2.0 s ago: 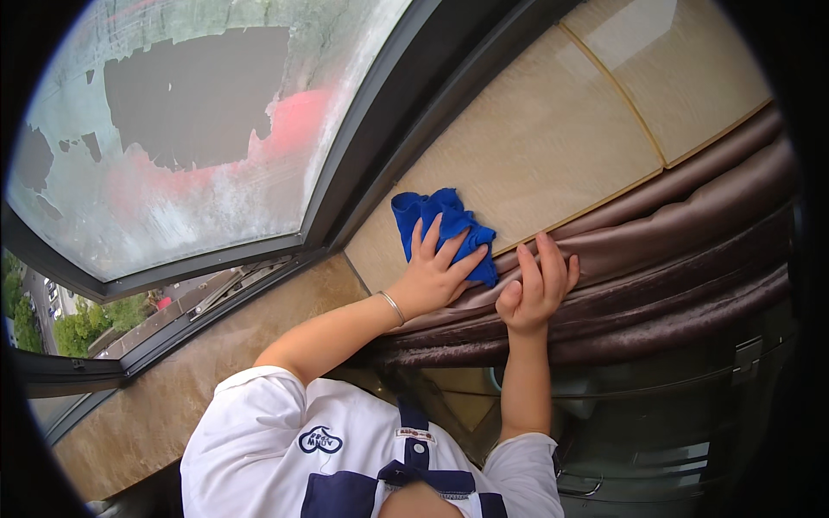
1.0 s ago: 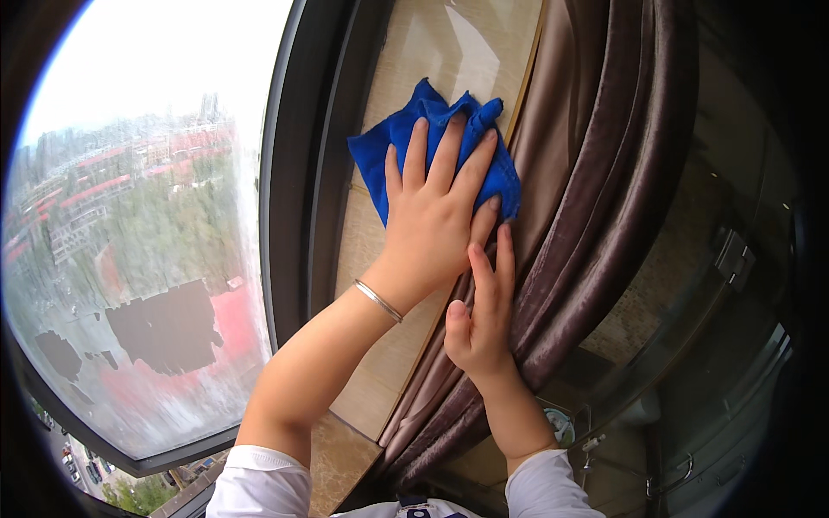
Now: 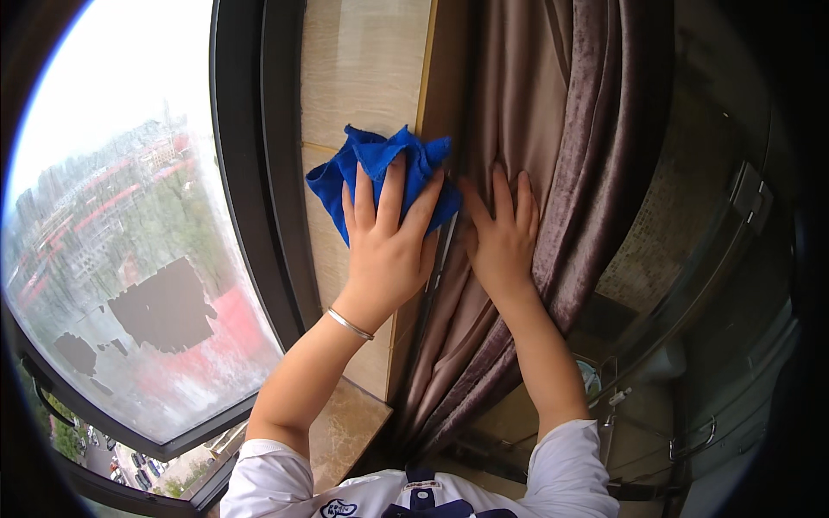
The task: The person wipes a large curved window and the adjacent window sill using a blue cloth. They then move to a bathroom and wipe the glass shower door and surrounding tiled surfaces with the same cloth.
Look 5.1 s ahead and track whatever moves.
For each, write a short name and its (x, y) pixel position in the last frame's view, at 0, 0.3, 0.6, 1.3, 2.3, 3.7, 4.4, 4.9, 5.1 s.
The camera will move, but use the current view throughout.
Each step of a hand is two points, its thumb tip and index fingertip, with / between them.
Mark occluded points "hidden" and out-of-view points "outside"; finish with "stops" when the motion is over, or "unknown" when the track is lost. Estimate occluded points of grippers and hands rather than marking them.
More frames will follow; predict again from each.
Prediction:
blue cloth: (381, 181) (410, 151) (394, 204) (376, 172) (377, 225) (385, 365) (381, 389) (351, 412) (294, 435)
brown velvet curtain: (551, 207) (551, 206) (533, 195) (537, 200) (538, 218) (522, 252) (515, 276) (502, 297) (478, 299)
left hand: (421, 226)/(436, 176) (444, 190)/(461, 155) (430, 243)/(440, 203) (417, 218)/(430, 173) (410, 250)/(417, 221) (397, 380)/(404, 361) (391, 403)/(397, 384) (367, 425)/(364, 413) (322, 448)/(309, 432)
right hand: (475, 223)/(464, 182) (482, 218)/(469, 193) (454, 208)/(449, 189) (464, 190)/(436, 166) (445, 252)/(425, 243) (447, 342)/(423, 327) (440, 359)/(421, 339) (421, 387)/(401, 365) (407, 403)/(386, 387)

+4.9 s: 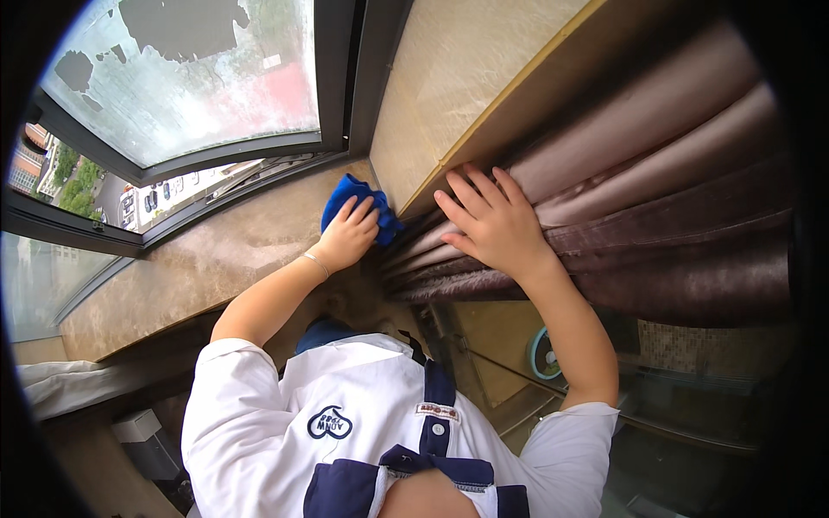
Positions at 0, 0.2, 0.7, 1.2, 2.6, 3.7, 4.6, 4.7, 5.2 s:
blue cloth: (359, 211) (285, 202) (317, 224) (234, 264) (154, 308) (153, 321) (149, 315) (145, 316) (185, 306)
brown velvet curtain: (628, 227) (607, 200) (514, 212) stops
left hand: (364, 235)/(371, 220) (303, 231)/(302, 207) (354, 253)/(349, 226) (277, 274)/(251, 248) (174, 298)/(151, 297) (152, 308)/(149, 314) (152, 305)/(143, 309) (148, 306)/(140, 312) (190, 292)/(184, 298)
right hand: (447, 238)/(444, 197) (418, 243)/(410, 209) (318, 243)/(304, 217) (321, 253)/(308, 231) (189, 319)/(173, 298) (137, 362)/(127, 346) (157, 356)/(150, 350) (166, 351)/(160, 344) (177, 343)/(173, 334)

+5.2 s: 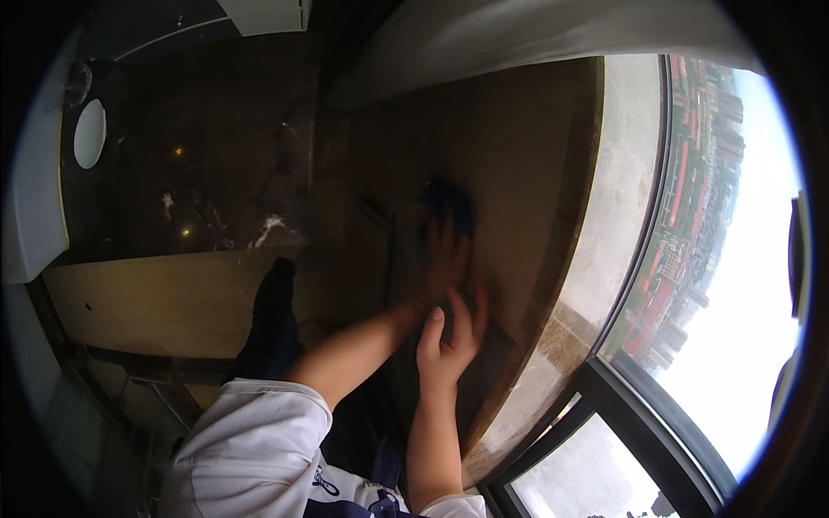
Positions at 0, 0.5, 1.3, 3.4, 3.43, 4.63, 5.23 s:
blue cloth: (447, 211) (487, 189) (573, 193) outside outside outside outside
left hand: (464, 251)/(462, 224) (504, 228)/(488, 191) (579, 182)/(591, 148) outside outside outside outside
right hand: (437, 309)/(450, 289) (498, 393)/(513, 366) (529, 345)/(538, 330) outside outside outside outside

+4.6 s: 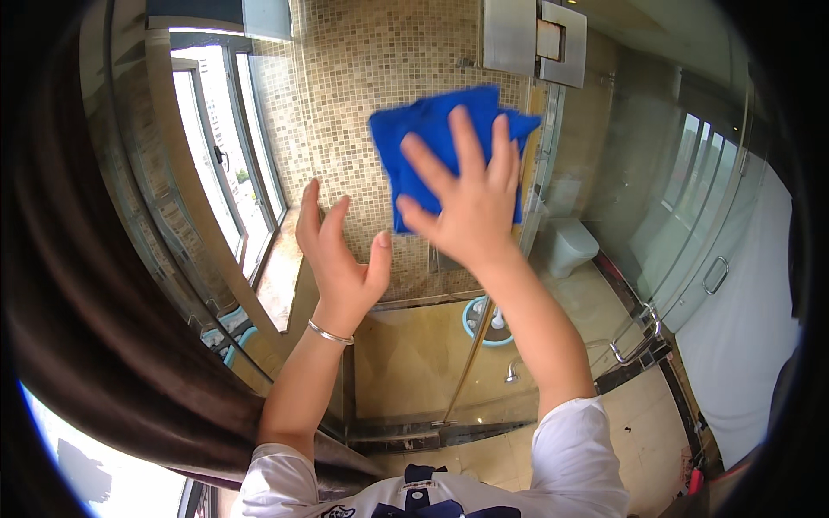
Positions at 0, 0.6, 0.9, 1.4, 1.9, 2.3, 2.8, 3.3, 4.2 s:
blue cloth: (448, 155) (422, 179) (409, 223) (443, 252) (482, 173) (503, 180) (509, 155) (511, 118) (514, 130)
left hand: (378, 235)/(345, 197) (395, 266)/(360, 214) (399, 273)/(369, 221) (458, 300)/(431, 256) (520, 223)/(498, 161) (528, 218)/(539, 178) (517, 211)/(535, 185) (519, 151)/(546, 121) (517, 168)/(536, 141)
right hand: (408, 199)/(408, 147) (383, 230)/(378, 178) (391, 250)/(385, 204) (442, 258)/(441, 227) (539, 200)/(559, 180) (547, 224)/(566, 196) (532, 240)/(550, 205) (519, 236)/(541, 205) (511, 237)/(535, 216)

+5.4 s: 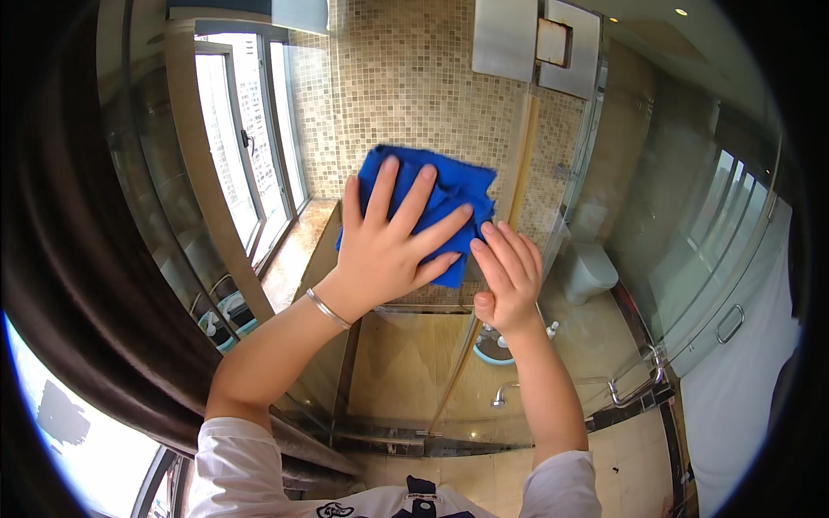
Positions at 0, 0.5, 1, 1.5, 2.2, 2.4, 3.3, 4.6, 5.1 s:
blue cloth: (421, 211) (411, 259) (381, 243) (247, 182) (244, 255) (236, 253) (289, 345) (345, 353) (349, 294)
left hand: (454, 252)/(460, 211) (444, 283)/(457, 253) (419, 272)/(406, 222) (280, 204)/(259, 168) (273, 266)/(242, 236) (255, 258)/(233, 231) (306, 354)/(295, 337) (358, 361)/(363, 348) (380, 315)/(369, 282)
right hand: (475, 296)/(468, 244) (466, 310)/(472, 253) (407, 329)/(410, 275) (354, 286)/(367, 242) (258, 284)/(265, 243) (259, 288)/(264, 252) (279, 324)/(280, 296) (366, 374)/(374, 352) (386, 374)/(398, 355)

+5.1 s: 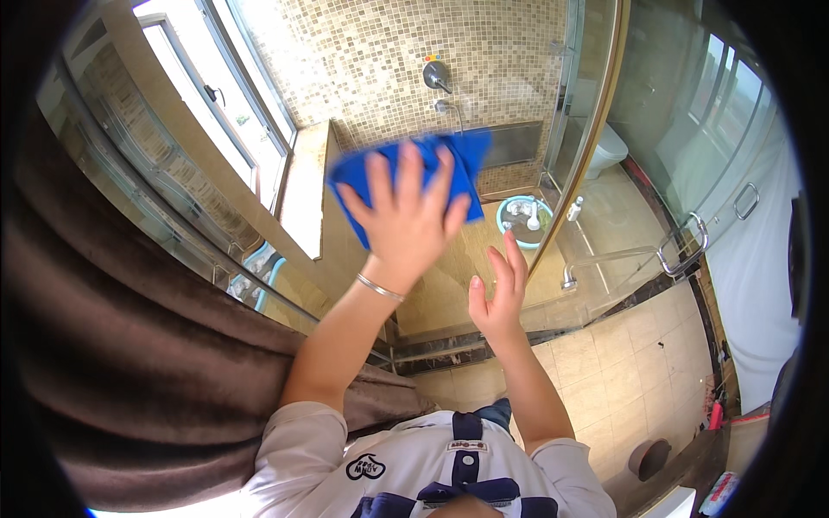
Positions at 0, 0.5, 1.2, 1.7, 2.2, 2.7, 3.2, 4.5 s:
blue cloth: (409, 184) (452, 175) (527, 112) (503, 278) (472, 229) (457, 272) (430, 307) (368, 300)
left hand: (455, 201)/(436, 159) (482, 197)/(487, 159) (551, 143)/(569, 99) (511, 284)/(520, 266) (492, 226)/(468, 211) (463, 259)/(434, 275) (428, 299)/(408, 304) (372, 290)/(348, 297)
right hand: (471, 278)/(485, 249) (514, 268)/(531, 242) (560, 228)/(572, 202) (555, 263)/(559, 242) (534, 265)/(531, 245) (523, 278)/(516, 263) (487, 290)/(476, 273) (430, 315)/(411, 300)

